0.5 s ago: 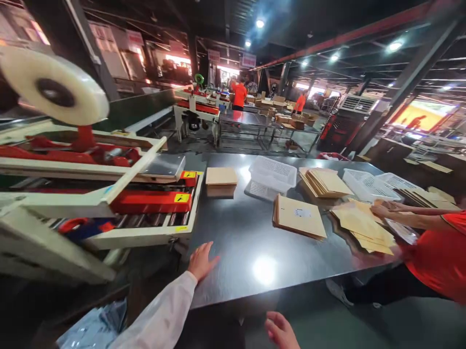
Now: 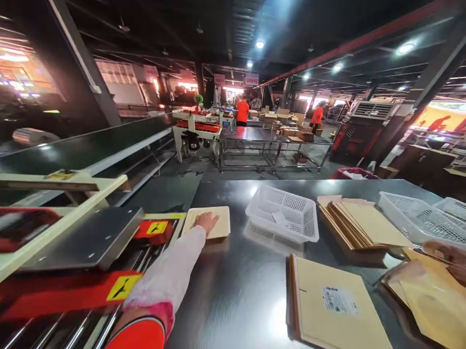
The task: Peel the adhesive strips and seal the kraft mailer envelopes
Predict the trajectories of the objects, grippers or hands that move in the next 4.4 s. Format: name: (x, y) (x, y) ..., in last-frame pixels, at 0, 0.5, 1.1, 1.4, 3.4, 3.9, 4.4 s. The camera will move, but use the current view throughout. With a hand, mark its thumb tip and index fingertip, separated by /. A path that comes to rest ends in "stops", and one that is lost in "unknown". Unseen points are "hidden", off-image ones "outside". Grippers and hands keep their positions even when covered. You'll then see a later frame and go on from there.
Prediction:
stack of flat beige packets: (208, 222) (214, 219) (206, 276) (200, 294) (192, 296) stops
kraft mailer with label: (339, 308) (339, 308) (339, 308) (340, 329) outside outside outside
left hand: (217, 216)/(211, 218) (219, 204)/(214, 209) (204, 261)/(193, 252) (180, 312)/(158, 309) outside outside outside

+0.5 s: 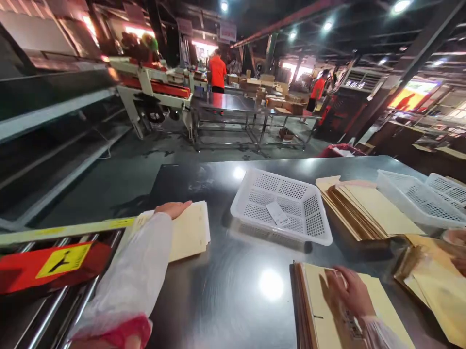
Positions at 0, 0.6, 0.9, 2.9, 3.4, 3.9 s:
stack of flat beige packets: (182, 231) outside outside outside stops
kraft mailer with label: (349, 310) (349, 310) outside outside outside outside
left hand: (191, 202)/(185, 209) (154, 344)/(129, 324) outside unknown
right hand: (332, 278)/(331, 272) (318, 325)/(316, 302) outside unknown

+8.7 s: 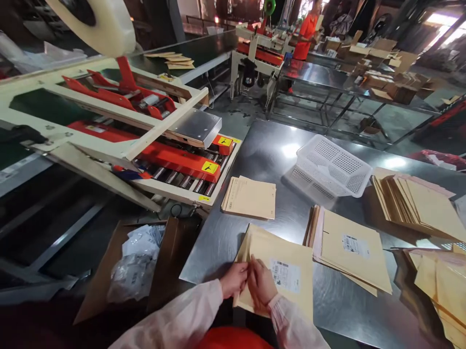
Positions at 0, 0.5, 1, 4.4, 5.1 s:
kraft mailer with label: (354, 249) (354, 249) (354, 249) (281, 271) (282, 269)
white adhesive backing strips: hidden hidden (216, 277) hidden (207, 260)
left hand: (249, 267)/(250, 275) (241, 230)/(242, 232) (225, 237)/(220, 235) (246, 241)/(248, 232) (207, 223)/(208, 227)

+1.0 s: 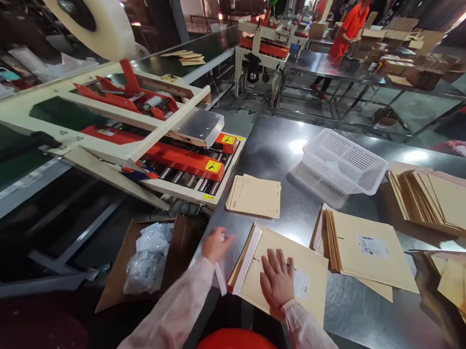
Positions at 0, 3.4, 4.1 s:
kraft mailer with label: (371, 249) (285, 273) (286, 270)
white adhesive backing strips: (220, 276) hidden (210, 258)
left hand: (228, 236)/(224, 234) (250, 240)/(252, 231) (210, 222)/(212, 226)
right hand: (265, 273)/(263, 257) (256, 267)/(258, 254) (262, 270)/(262, 254)

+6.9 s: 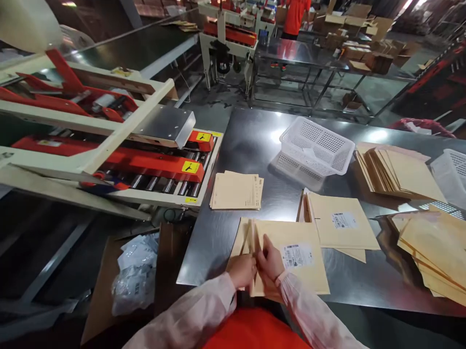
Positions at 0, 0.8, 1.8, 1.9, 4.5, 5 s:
kraft mailer with label: (289, 257) (280, 257) (286, 257) (284, 256) (284, 217) (284, 217)
kraft mailer with label: (341, 222) (341, 222) (341, 222) (341, 222) (304, 264) (295, 266)
white adhesive backing strips: hidden hidden (224, 252) (213, 261) (234, 308) hidden
right hand: (260, 249)/(264, 235) (266, 258)/(266, 241) (264, 256)/(264, 241) (264, 256)/(265, 241) (278, 258)/(278, 243) (271, 256)/(274, 242)

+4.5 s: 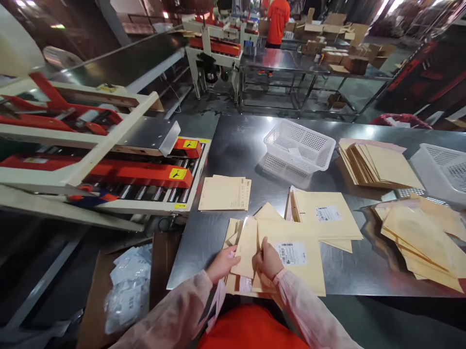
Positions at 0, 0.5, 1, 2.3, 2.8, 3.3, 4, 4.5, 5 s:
kraft mailer with label: (288, 256) (279, 258) (276, 255) (280, 258) (280, 258) (280, 258) (280, 258) hidden hidden
kraft mailer with label: (325, 215) (325, 215) (325, 215) (326, 211) (339, 196) (307, 246) (302, 247) (285, 250) (284, 248)
flat beige packet: (223, 194) (223, 194) (223, 194) (225, 189) (227, 211) (231, 245) (241, 243) hidden hidden
white adhesive backing strips: (217, 301) hidden hidden (213, 222) (205, 240) (193, 269) (215, 285) (239, 250) hidden
left hand: (240, 255)/(241, 250) (243, 221)/(244, 221) unknown
right hand: (263, 251)/(263, 238) (254, 250)/(258, 237) (261, 253)/(261, 238) (304, 214)/(305, 212) (327, 199)/(327, 193) (277, 245)/(274, 238) (270, 251)/(268, 237) (254, 251)/(254, 241) (265, 248)/(268, 233)

